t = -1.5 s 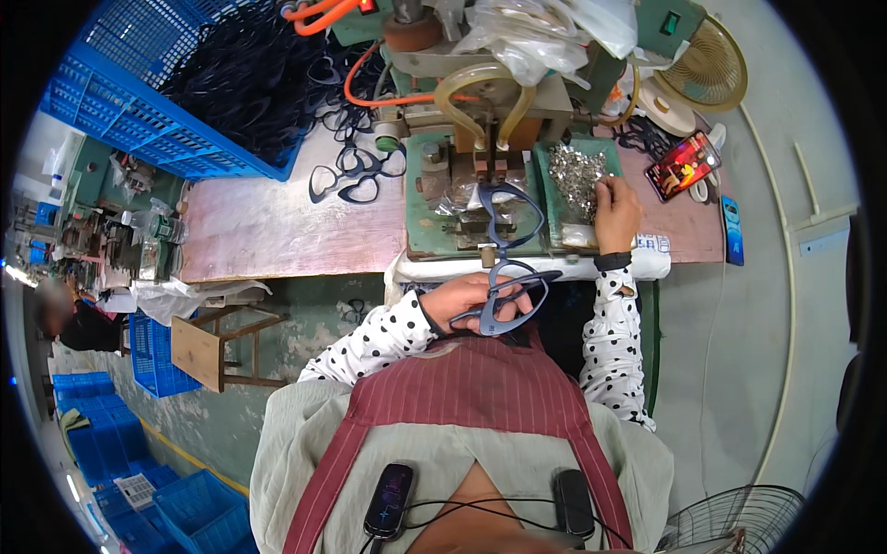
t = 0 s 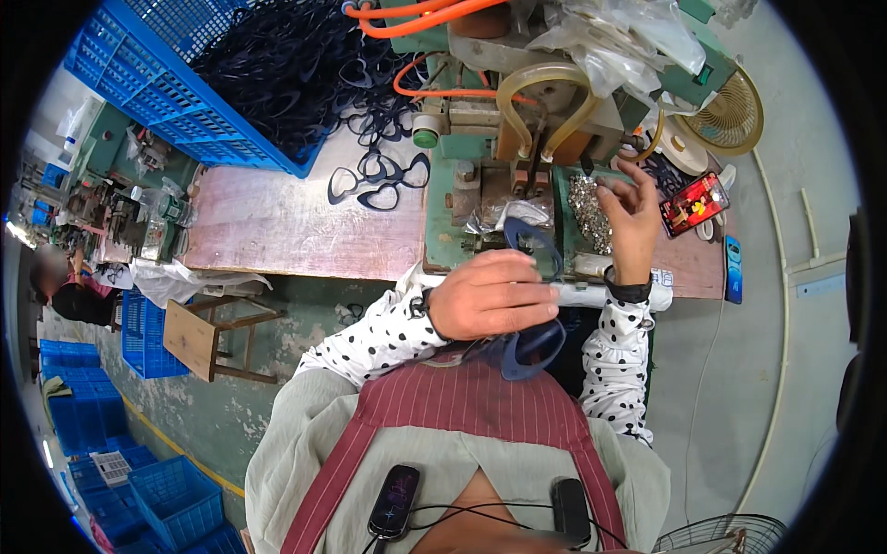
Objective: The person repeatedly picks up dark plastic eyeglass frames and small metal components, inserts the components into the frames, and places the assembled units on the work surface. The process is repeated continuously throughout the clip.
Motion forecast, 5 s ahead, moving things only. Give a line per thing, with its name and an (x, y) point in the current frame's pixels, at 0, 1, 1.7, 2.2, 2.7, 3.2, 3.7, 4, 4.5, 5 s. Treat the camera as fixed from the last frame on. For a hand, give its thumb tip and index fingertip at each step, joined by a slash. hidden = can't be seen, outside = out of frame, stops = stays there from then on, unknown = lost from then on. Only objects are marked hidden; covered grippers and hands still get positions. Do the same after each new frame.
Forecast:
navy heart-shaped eyeglass frame: (534, 298) (534, 276) (534, 276) (534, 276) hidden hidden hidden hidden hidden hidden
navy heart-shaped eyeglass frame: (358, 176) (358, 176) (364, 197) (369, 207) (512, 282) (512, 272) (533, 278) stops
navy heart-shaped eyeglass frame: (396, 183) (396, 183) (396, 183) (396, 183) (396, 183) (396, 183) (396, 183) (396, 183) (366, 252) (380, 208)
left hand: (528, 317)/(548, 307) (442, 212)/(441, 204) (340, 171)/(356, 176) (357, 169)/(361, 179) (498, 290)/(521, 282) (504, 270)/(529, 255) (526, 289)/(551, 273) (505, 280)/(525, 264) (362, 295)/(369, 278) (375, 205)/(371, 206)
right hand: (600, 190)/(617, 164) (619, 218)/(620, 216) (615, 217)/(616, 211) (539, 214)/(552, 189) (527, 200)/(554, 173) (535, 203)/(564, 172) (606, 233)/(618, 221) (610, 218)/(614, 221) (621, 219)/(624, 215) (582, 205)/(581, 194)

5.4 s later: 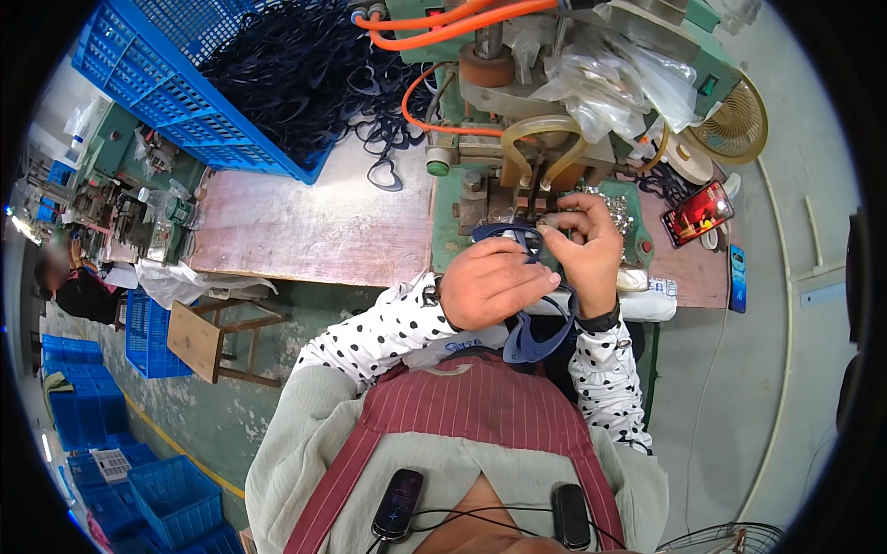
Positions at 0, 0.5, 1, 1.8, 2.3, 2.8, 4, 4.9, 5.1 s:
navy heart-shaped eyeglass frame: (510, 284) (537, 295) (537, 288) (536, 289) (536, 289) (536, 289) (515, 283) (520, 264) (520, 263)
navy heart-shaped eyeglass frame: hidden hidden hidden (377, 143) (333, 188) (475, 291) (532, 289) stops
left hand: (528, 293)/(553, 275) (530, 307)/(559, 303) (530, 300)/(560, 295) (375, 153)/(383, 146) (337, 194)/(329, 187) (470, 301)/(470, 298) (495, 301)/(478, 258) (512, 283)/(517, 277) (510, 278)/(517, 260)
right hand: (540, 229)/(560, 201) (558, 209)/(581, 181) (601, 243)/(613, 232) (619, 232)/(621, 227) (591, 219)/(592, 209) (533, 216)/(559, 186) (612, 233)/(615, 230) (609, 229)/(612, 223) (586, 220)/(586, 212)

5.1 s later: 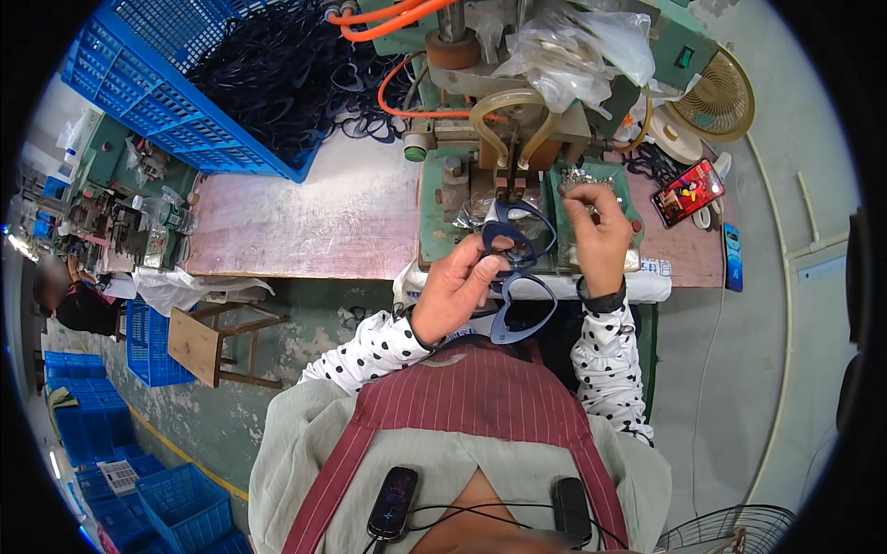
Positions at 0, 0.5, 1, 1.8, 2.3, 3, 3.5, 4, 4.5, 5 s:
navy heart-shaped eyeglass frame: (506, 247) (506, 288) (432, 183) (522, 251) stops
navy heart-shaped eyeglass frame: (518, 271) (512, 297) (446, 169) (519, 269) stops
pile of navy eyeglass frames: (280, 79) (280, 79) (280, 79) (280, 79) (280, 79) (280, 79) (299, 65) (296, 64) (300, 109) (295, 106)
left hand: (496, 261)/(503, 244) (487, 293)/(500, 282) (430, 161)/(443, 158) (518, 241)/(525, 249) (518, 240)/(526, 244) (397, 179)/(395, 171) (359, 42)/(337, 21) (363, 104)/(376, 77) (341, 197)/(375, 174) (376, 124)/(349, 121)
right hand: (571, 200)/(571, 192) (528, 196)/(529, 183) (515, 201)/(521, 189) (604, 200)/(606, 189) (617, 210)/(625, 202) (595, 220)/(606, 212) (616, 239)/(625, 236) (612, 225)/(619, 224) (604, 210)/(611, 212) (608, 206)/(611, 201)

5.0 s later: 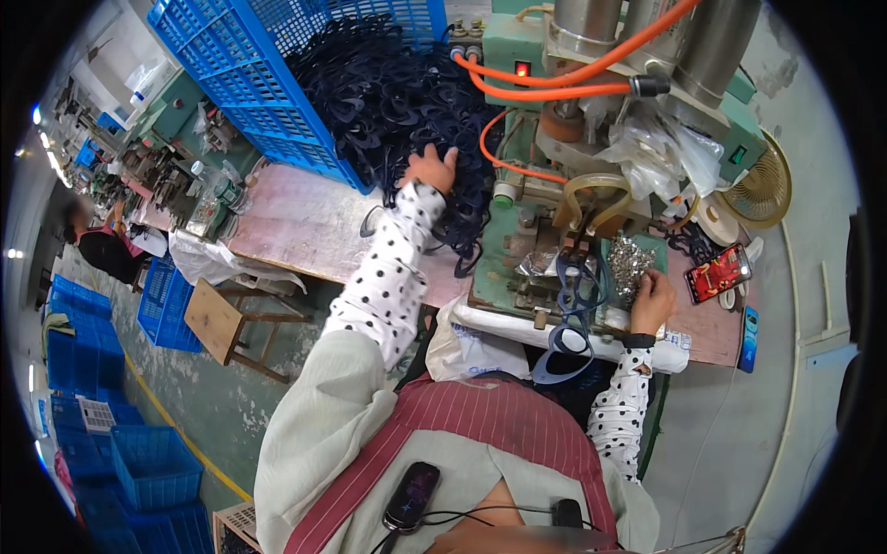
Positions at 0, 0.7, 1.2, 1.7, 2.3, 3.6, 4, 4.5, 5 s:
navy heart-shaped eyeglass frame: hidden (425, 120) (464, 217) (484, 177) (527, 301) (564, 323) (564, 323) (564, 323) hidden
left hand: (455, 157)/(430, 147) (423, 133)/(403, 107) (461, 217)/(464, 207) (508, 196)/(516, 181) (536, 295)/(558, 278) (445, 182)/(448, 172) (424, 169)/(433, 161) (403, 139)/(410, 136) (461, 210)/(462, 206)
right hand: (647, 278)/(650, 275) (639, 281)/(644, 278) (632, 270)/(635, 264) (572, 259)/(597, 240) (576, 255)/(607, 233) (648, 283)/(650, 279) (644, 284)/(647, 280) (594, 267)/(605, 248) (571, 255)/(598, 234)

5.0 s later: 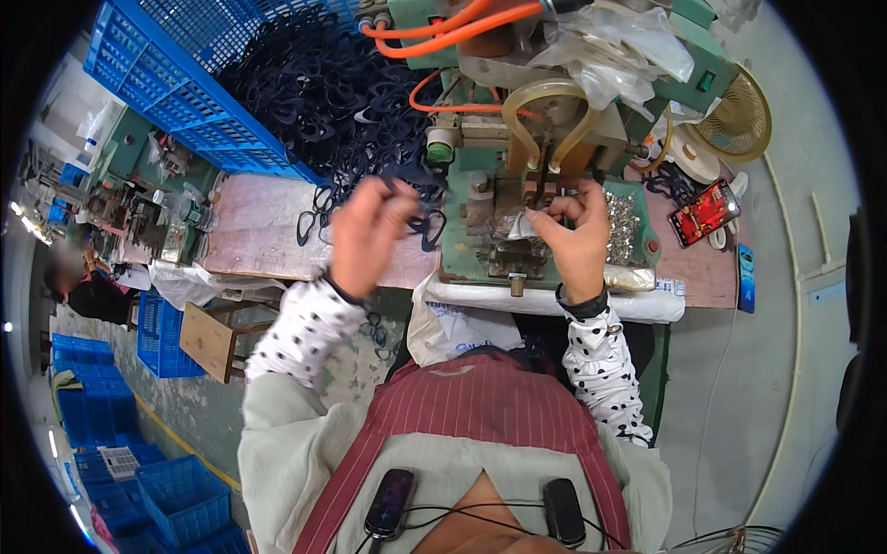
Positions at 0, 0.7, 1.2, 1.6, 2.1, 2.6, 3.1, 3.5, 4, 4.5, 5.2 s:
navy heart-shaped eyeglass frame: (396, 197) (534, 286) (538, 286) (541, 284) (541, 284) (541, 284) (541, 284) hidden hidden hidden hidden
navy heart-shaped eyeglass frame: hidden hidden hidden hidden (350, 197) (334, 189) (431, 237) (541, 290) stops
navy heart-shaped eyeglass frame: hidden hidden hidden hidden hidden hidden hidden hidden hidden (413, 151) (452, 245)
left hand: (400, 188)/(400, 184) (532, 267)/(547, 268) (536, 263)/(549, 263) (449, 238)/(448, 239) (348, 183)/(372, 205) (337, 184)/(342, 177) (438, 226)/(447, 201) (536, 308)/(564, 292) (539, 298)/(562, 281) (431, 160)/(419, 156) (445, 235)/(449, 223)
right hand: (532, 213)/(559, 185) (605, 209)/(620, 191) (614, 241)/(623, 235) (627, 231)/(631, 231) (627, 232)/(628, 228) (572, 227)/(570, 210) (537, 213)/(561, 186) (599, 208)/(619, 185) (616, 241)/(623, 237) (629, 231)/(630, 228) (592, 224)/(590, 212)

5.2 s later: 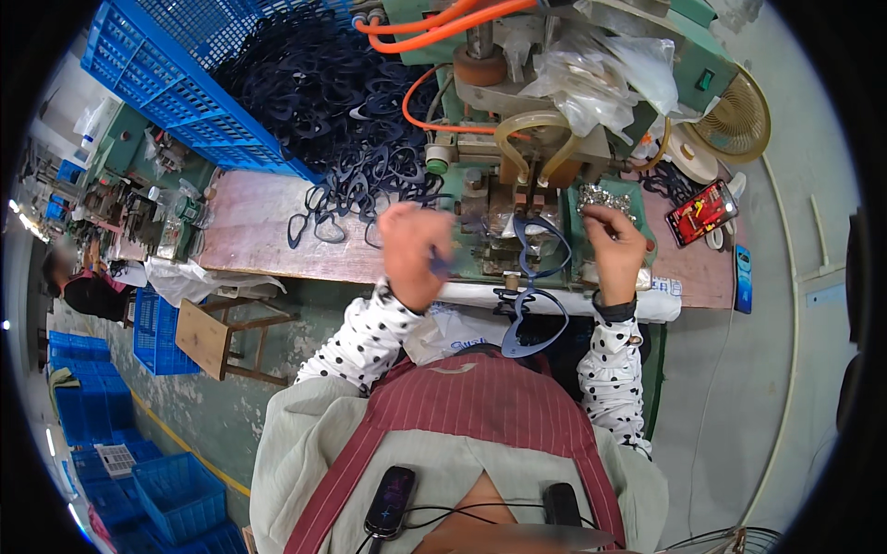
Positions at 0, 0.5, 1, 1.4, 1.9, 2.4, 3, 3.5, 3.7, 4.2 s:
navy heart-shaped eyeglass frame: (446, 242) (512, 292) (419, 135) (535, 289) (535, 284) (539, 288) (539, 288) (539, 288) (539, 288) hidden
navy heart-shaped eyeglass frame: (374, 219) (374, 219) (374, 219) (374, 219) (374, 219) (374, 223) (409, 207) (518, 285) (517, 300) (533, 285)
left hand: (440, 233)/(443, 221) (525, 302)/(550, 290) (453, 165)/(465, 144) (527, 300)/(559, 289) (533, 293)/(562, 283) (382, 211)/(371, 206) (408, 205)/(408, 187) (528, 291)/(556, 275) (525, 305)/(552, 298) (529, 297)/(563, 291)
right hand: (589, 222)/(587, 211) (533, 215)/(557, 189) (530, 213)/(559, 184) (570, 208)/(593, 183) (604, 238)/(614, 232) (618, 228)/(619, 226) (612, 222)/(614, 217) (545, 223)/(552, 204) (534, 212)/(559, 183) (619, 233)/(631, 221)

